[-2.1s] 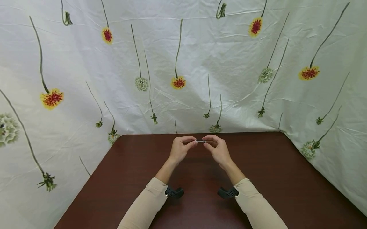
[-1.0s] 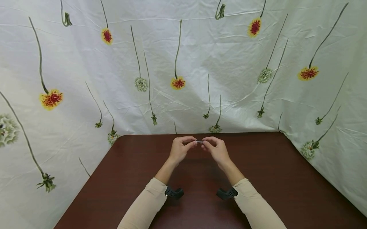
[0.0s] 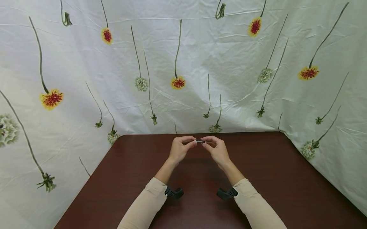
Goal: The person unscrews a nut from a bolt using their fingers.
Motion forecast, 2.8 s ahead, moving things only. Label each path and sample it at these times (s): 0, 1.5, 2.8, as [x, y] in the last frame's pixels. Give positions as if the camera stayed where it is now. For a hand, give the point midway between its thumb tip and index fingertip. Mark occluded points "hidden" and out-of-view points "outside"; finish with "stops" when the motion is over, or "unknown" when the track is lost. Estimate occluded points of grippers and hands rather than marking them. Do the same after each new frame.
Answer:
metal bolt: [200, 141] [199, 144] [196, 160]
small metal nut: [205, 142] [208, 144] [212, 160]
left hand: [189, 141] [188, 144] [186, 160]
right hand: [194, 141] [199, 143] [204, 160]

